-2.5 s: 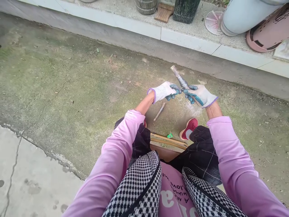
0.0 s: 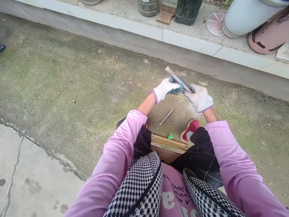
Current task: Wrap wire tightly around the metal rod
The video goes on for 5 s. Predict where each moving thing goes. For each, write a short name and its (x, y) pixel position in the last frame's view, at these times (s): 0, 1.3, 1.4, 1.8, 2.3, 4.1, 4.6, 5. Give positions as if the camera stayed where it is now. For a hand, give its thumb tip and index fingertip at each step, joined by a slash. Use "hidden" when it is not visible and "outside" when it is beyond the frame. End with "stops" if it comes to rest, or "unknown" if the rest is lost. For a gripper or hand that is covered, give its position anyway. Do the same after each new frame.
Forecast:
wire-wrapped rod: (181, 83) (182, 103) (180, 106) (181, 99) (181, 101) (184, 98) (189, 85) (181, 104)
short thin stick: (167, 116) (169, 118) (170, 118) (170, 117) (169, 116) (172, 111) (169, 111) (167, 112)
left hand: (184, 88)/(183, 82) (174, 96)/(177, 94) (174, 97)/(176, 97) (173, 98)/(175, 100) (174, 97)/(174, 98) (178, 101)/(180, 100) (178, 100)/(182, 100) (172, 96)/(172, 96)
right hand: (182, 92)/(184, 91) (185, 111)/(186, 109) (184, 113)/(185, 112) (186, 105)/(187, 106) (186, 105)/(187, 107) (189, 102)/(191, 104) (186, 95)/(187, 93) (185, 112)/(185, 110)

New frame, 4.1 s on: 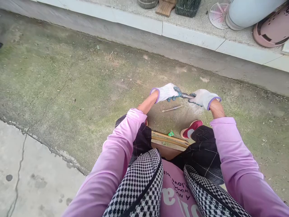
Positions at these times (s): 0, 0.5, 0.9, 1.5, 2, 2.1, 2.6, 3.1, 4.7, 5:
wire-wrapped rod: (184, 95) (189, 81) (181, 101) (184, 88) (185, 89) (182, 97) (181, 100) (180, 101) (184, 96) (188, 85)
short thin stick: (173, 108) (169, 109) (168, 109) (164, 110) (168, 108) (168, 107) (164, 110) (163, 106) (165, 103) (166, 100)
left hand: (178, 98)/(181, 97) (178, 97)/(182, 97) (172, 93)/(173, 93) (177, 97)/(183, 95) unknown
right hand: (189, 99)/(191, 101) (186, 92)/(188, 90) (186, 109)/(186, 107) (187, 96)/(189, 97) (185, 101)/(185, 97) (185, 106)/(185, 103) (186, 108)/(188, 106) (185, 109)/(189, 107) (187, 102)/(188, 102) (188, 93)/(189, 93)

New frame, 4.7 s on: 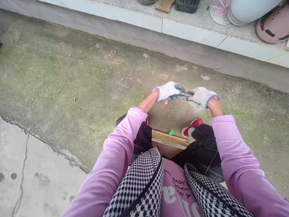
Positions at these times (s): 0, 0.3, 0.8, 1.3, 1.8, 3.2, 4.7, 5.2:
wire-wrapped rod: (185, 94) (188, 83) (184, 93) (183, 95) (186, 86) (182, 94) (182, 97) (180, 97)
left hand: (180, 95)/(184, 94) (180, 92)/(184, 90) (172, 91)/(174, 92) (173, 93)/(176, 94) unknown
right hand: (187, 100)/(189, 100) (189, 92)/(190, 91) (186, 103)/(187, 100) (188, 101)/(189, 101) (188, 95)/(191, 95) (186, 100)/(188, 101) (186, 103)/(188, 102) (183, 101)/(185, 103)

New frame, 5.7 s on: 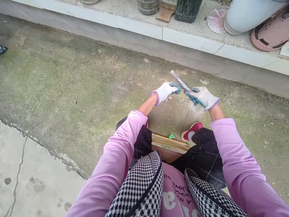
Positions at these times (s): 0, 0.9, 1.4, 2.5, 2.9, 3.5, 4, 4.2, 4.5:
wire-wrapped rod: (185, 87) (186, 83) (194, 79) (182, 97) (187, 85) (204, 75) (189, 89) (186, 93) (186, 90)
short thin stick: (169, 98) (167, 105) hidden (163, 105) (165, 105) (162, 103) (159, 102) (161, 102) hidden
left hand: (179, 91)/(179, 90) (184, 90)/(184, 86) (184, 96)/(185, 96) (180, 96)/(180, 95) (178, 92)/(178, 92) unknown
right hand: (183, 94)/(186, 94) (185, 92)/(186, 91) (189, 83)/(193, 86) (184, 102)/(184, 103) (185, 89)/(185, 92) (199, 85)/(195, 86) unknown

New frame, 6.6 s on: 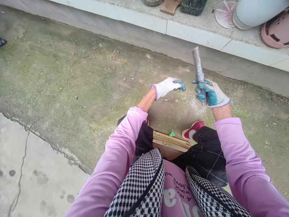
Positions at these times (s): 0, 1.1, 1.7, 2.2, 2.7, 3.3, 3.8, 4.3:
wire-wrapped rod: (200, 75) (203, 74) (200, 75) (203, 74) (204, 74) (191, 93) (187, 95) (192, 82)
right hand: (196, 85)/(195, 86) (198, 83)/(197, 83) (195, 87)/(192, 86) (198, 80)/(196, 81) (198, 81)/(197, 82) (191, 104)/(191, 103) unknown

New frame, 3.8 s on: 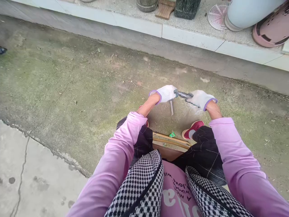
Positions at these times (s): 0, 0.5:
wire-wrapped rod: (184, 95) (188, 83)
left hand: (174, 97)/(174, 100) (179, 94)/(182, 95)

